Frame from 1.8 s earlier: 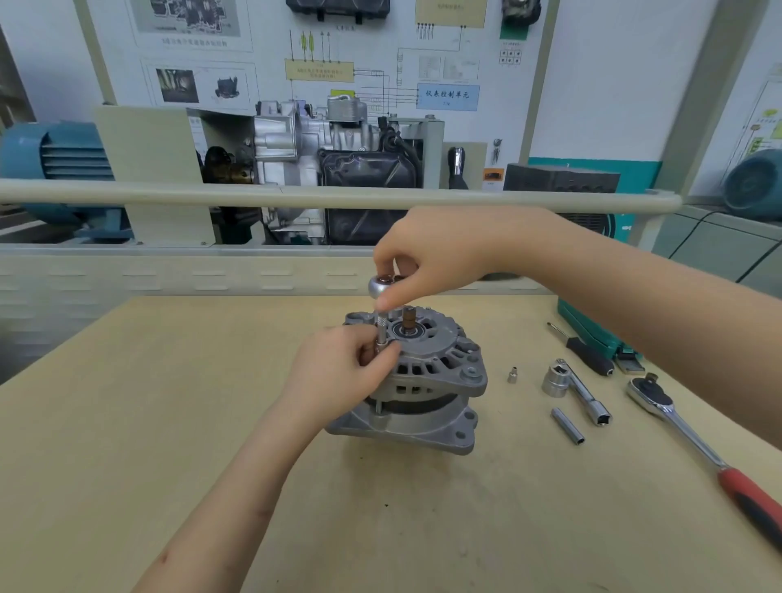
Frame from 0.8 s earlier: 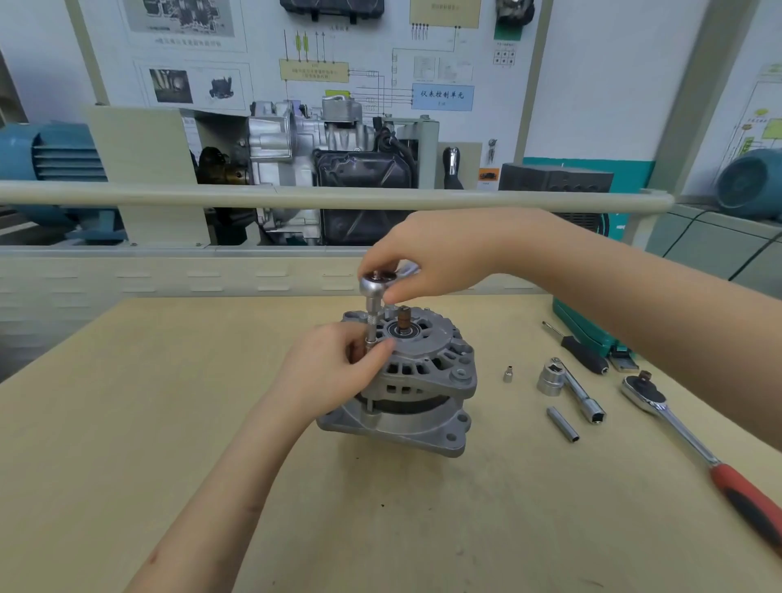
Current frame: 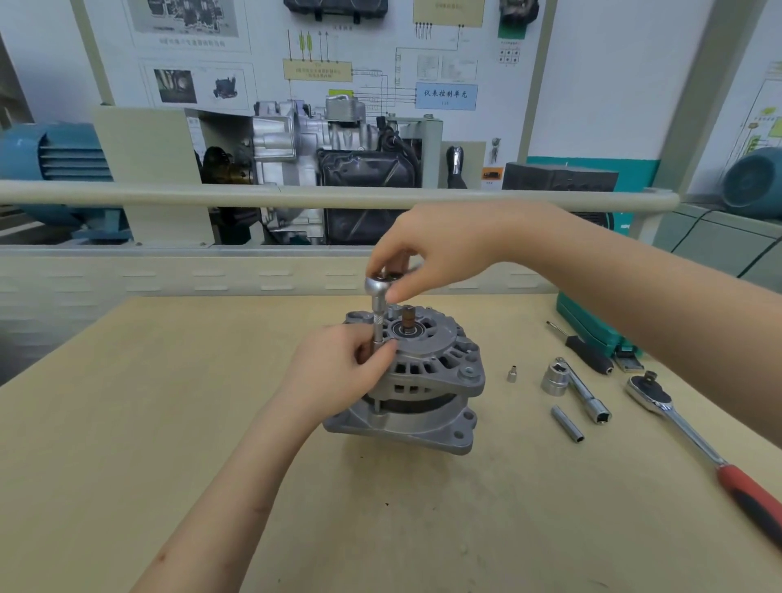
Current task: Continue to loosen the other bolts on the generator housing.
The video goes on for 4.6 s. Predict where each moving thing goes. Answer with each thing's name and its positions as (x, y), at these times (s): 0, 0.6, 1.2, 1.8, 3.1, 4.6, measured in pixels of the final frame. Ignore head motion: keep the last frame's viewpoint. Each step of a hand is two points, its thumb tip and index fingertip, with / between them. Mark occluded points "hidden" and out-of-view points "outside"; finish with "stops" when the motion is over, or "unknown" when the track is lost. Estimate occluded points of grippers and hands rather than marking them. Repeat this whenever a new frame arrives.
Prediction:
right hand: (375, 294)/(365, 284) (371, 293)/(364, 283) (372, 292)/(362, 286) (372, 298)/(364, 290) (374, 302)/(392, 286) (365, 296)/(402, 286)

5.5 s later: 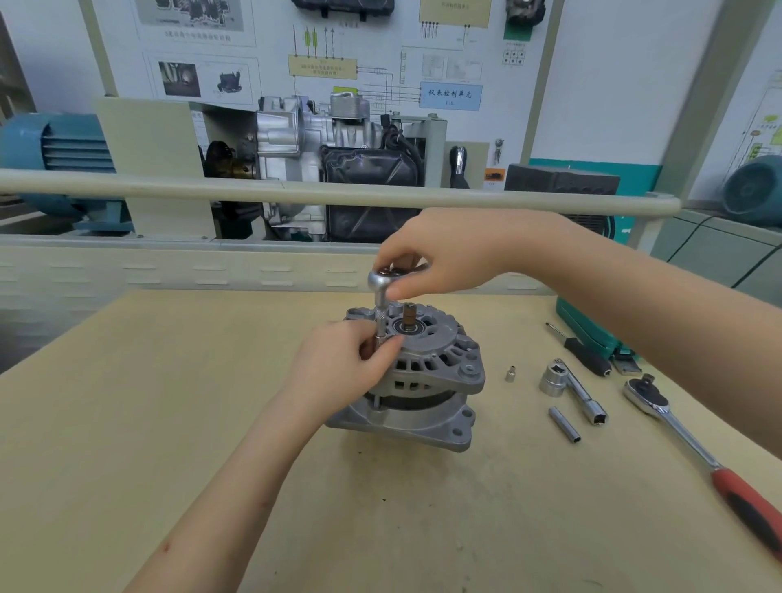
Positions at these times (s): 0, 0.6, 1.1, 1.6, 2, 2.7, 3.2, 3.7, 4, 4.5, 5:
right hand: (376, 290)/(375, 281) (378, 291)/(376, 283) (380, 290)/(386, 287) (361, 291)/(408, 282) (371, 292)/(391, 283) (359, 293)/(408, 279) (372, 291)/(378, 279) (377, 294)/(393, 286) (360, 295)/(415, 280) (368, 291)/(388, 282) (377, 290)/(392, 285)

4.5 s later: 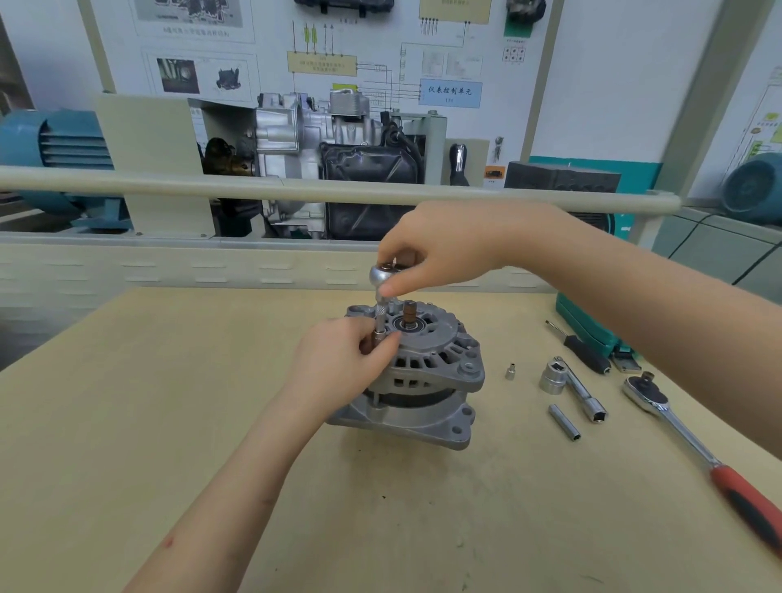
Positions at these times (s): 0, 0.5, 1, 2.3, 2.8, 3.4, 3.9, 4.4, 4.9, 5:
right hand: (368, 288)/(388, 279) (377, 288)/(392, 282) (365, 291)/(404, 284) (370, 288)/(397, 287) (358, 289)/(412, 275) (357, 291)/(416, 280) (363, 288)/(416, 280) (373, 283)/(383, 282) stops

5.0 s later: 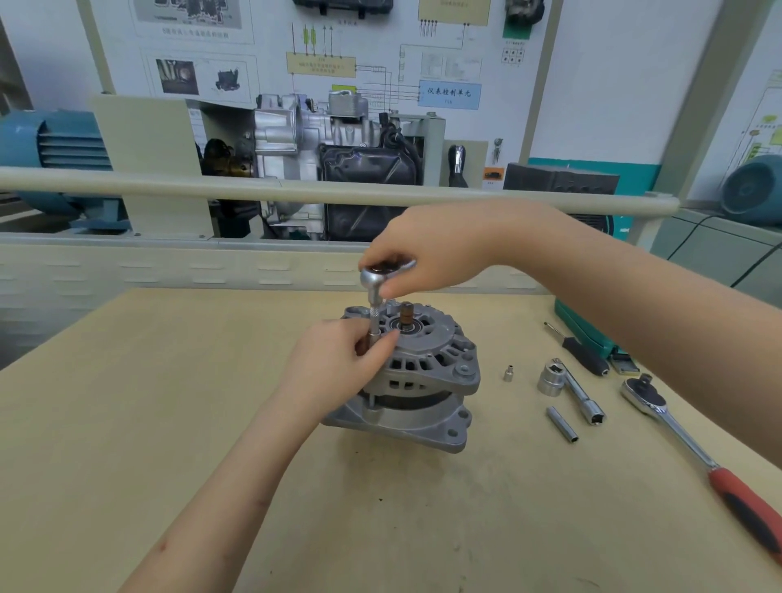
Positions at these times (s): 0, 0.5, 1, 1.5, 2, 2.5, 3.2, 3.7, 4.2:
right hand: (370, 288)/(385, 283) (369, 284)/(387, 285) (359, 293)/(399, 280) (354, 293)/(409, 280) (366, 290)/(395, 278) (374, 288)/(375, 286) (372, 291)/(382, 285) (370, 289)/(400, 285) (352, 287)/(410, 275)

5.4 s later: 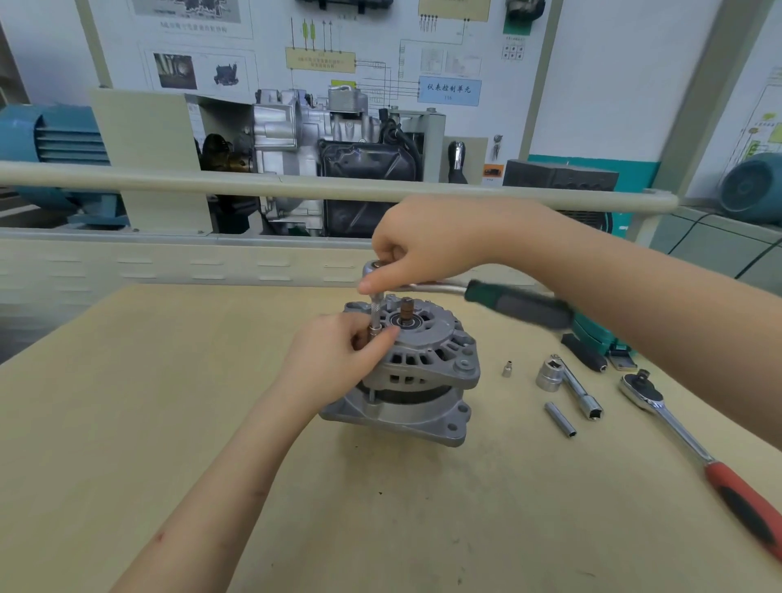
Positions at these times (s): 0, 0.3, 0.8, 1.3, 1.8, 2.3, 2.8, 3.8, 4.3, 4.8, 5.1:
right hand: (349, 281)/(403, 269) (366, 279)/(371, 275) (368, 283)/(375, 273) (358, 284)/(389, 274) (350, 285)/(405, 267) (361, 287)/(394, 273) (375, 284)/(364, 273) (366, 281)/(388, 272) (357, 282)/(404, 267) (352, 284)/(406, 271) (369, 280)/(381, 277)

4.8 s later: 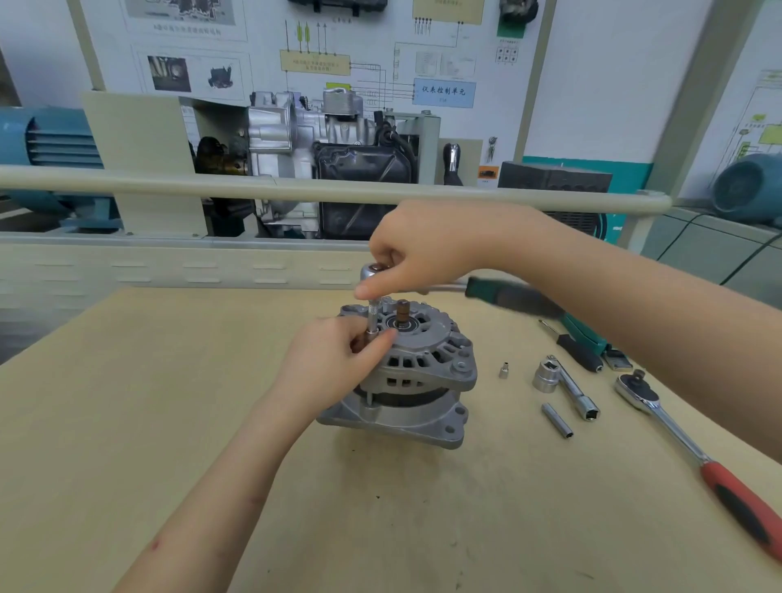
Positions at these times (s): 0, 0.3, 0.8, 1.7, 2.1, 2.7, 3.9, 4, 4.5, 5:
left hand: (394, 325)/(347, 353) (397, 330)/(349, 356) (395, 328)/(347, 354) (390, 328)/(350, 354) (396, 331)/(349, 353) (394, 328)/(349, 353) (384, 341)/(358, 355) (382, 341)/(359, 351) (388, 342)/(365, 355) (388, 334)/(351, 349)
right hand: (348, 287)/(402, 274) (365, 283)/(377, 280) (351, 286)/(397, 272) (358, 285)/(366, 280) (357, 285)/(375, 274) (357, 290)/(394, 280) (350, 284)/(373, 271) (350, 283)/(370, 270) (355, 282)/(368, 271) (344, 282)/(408, 265)

